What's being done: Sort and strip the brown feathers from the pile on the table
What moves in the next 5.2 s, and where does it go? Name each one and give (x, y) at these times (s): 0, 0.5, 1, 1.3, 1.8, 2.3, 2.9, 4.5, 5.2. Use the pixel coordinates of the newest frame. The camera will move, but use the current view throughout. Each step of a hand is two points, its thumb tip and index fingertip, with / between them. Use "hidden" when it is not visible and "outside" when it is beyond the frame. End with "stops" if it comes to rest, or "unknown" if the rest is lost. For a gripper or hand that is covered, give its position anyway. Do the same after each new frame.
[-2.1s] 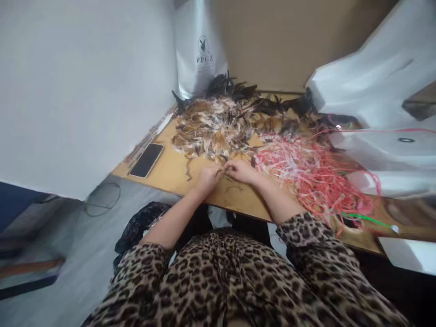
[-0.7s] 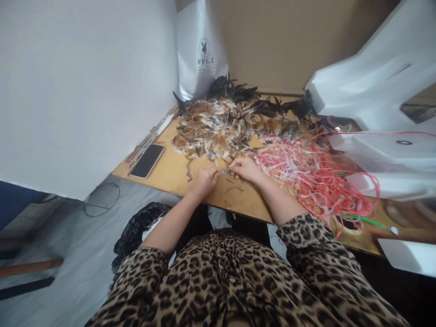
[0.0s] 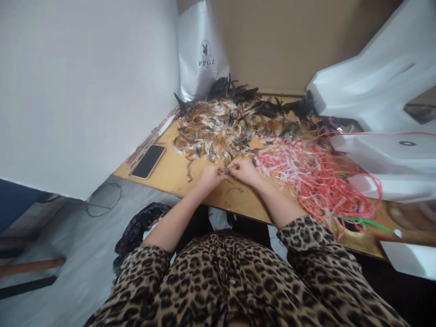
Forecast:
bunch of brown feathers: (224, 168) (237, 149) (241, 144) (246, 142) (242, 143) (240, 144) (238, 142) (245, 143) hidden
left hand: (226, 177)/(224, 173) (231, 164)/(228, 164) (246, 155)/(242, 155) (247, 151)/(242, 152) (243, 153)/(239, 152) (242, 154)/(238, 153) (242, 152)/(238, 152) (242, 154)/(239, 155) (243, 155)/(242, 154)
right hand: (231, 170)/(228, 171) (247, 151)/(247, 147) (244, 151)/(246, 151) (246, 150)/(249, 151) (243, 150)/(246, 152) stops

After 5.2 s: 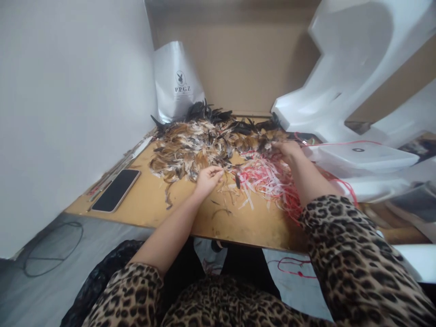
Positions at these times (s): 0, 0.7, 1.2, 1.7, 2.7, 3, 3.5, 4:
left hand: (225, 172)/(224, 171) (224, 173)/(225, 172) (204, 158)/(206, 160) (187, 154)/(194, 157) (181, 155)/(182, 156) (167, 194)/(160, 198) (187, 163)/(186, 168) (203, 163)/(200, 162)

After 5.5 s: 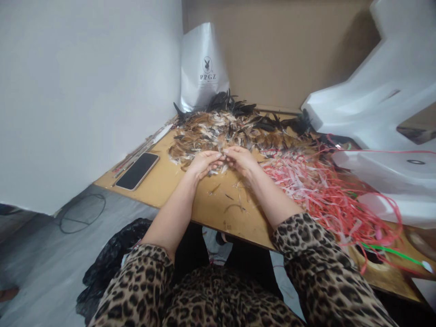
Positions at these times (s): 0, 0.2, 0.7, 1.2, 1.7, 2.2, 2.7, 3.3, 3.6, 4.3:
right hand: (223, 150)/(226, 152) (222, 151)/(224, 153) (221, 151)/(222, 153) (223, 151)/(224, 154) (222, 171)/(225, 172) (226, 149)/(228, 150) (223, 150)/(224, 150) (225, 152)/(225, 154) stops

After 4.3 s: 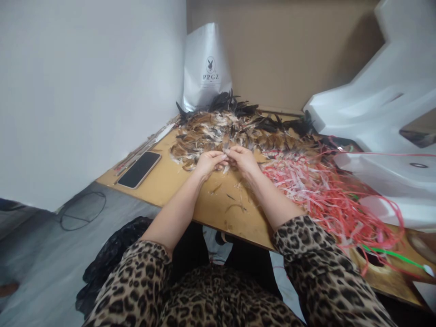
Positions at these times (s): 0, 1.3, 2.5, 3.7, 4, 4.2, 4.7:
left hand: (228, 157)/(227, 156) (221, 151)/(221, 152) (218, 150)/(218, 150) (225, 156)/(225, 154) (225, 158)/(227, 157) stops
right hand: (225, 150)/(229, 154) (220, 159)/(217, 159) (228, 153)/(229, 156) (227, 150)/(228, 153) stops

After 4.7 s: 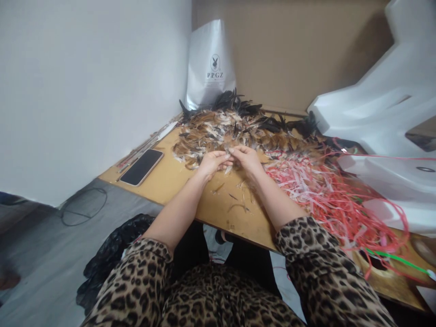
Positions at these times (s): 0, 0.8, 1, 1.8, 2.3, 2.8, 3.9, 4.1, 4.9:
left hand: (231, 156)/(231, 157) (226, 153)/(227, 152) (226, 153)/(227, 152) (218, 149)/(219, 149) (220, 155)/(220, 155) (224, 158)/(227, 157) (219, 155)/(220, 154) (224, 157)/(225, 158) (228, 160)/(227, 163)
right hand: (230, 149)/(231, 153) (227, 155)/(227, 151) (225, 157)/(226, 152) (237, 163)/(237, 166) (232, 167)/(232, 169) (235, 160)/(234, 162) (230, 150)/(230, 153) (230, 152)/(231, 156) (230, 152)/(231, 156)

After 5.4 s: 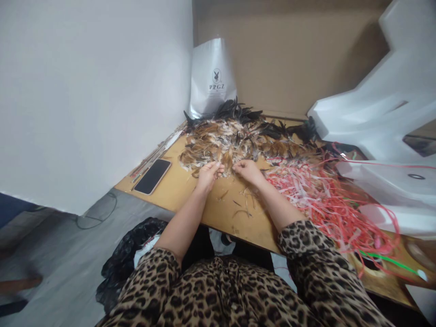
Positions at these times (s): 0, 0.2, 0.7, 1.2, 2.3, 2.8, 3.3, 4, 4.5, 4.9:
right hand: (232, 168)/(234, 170) (232, 163)/(234, 167) (230, 162)/(233, 165) (234, 157)/(236, 160) (226, 162)/(229, 165) (228, 161)/(231, 163) (225, 164)/(227, 165) (229, 159)/(231, 163) (231, 169)/(234, 173) (231, 169)/(232, 172)

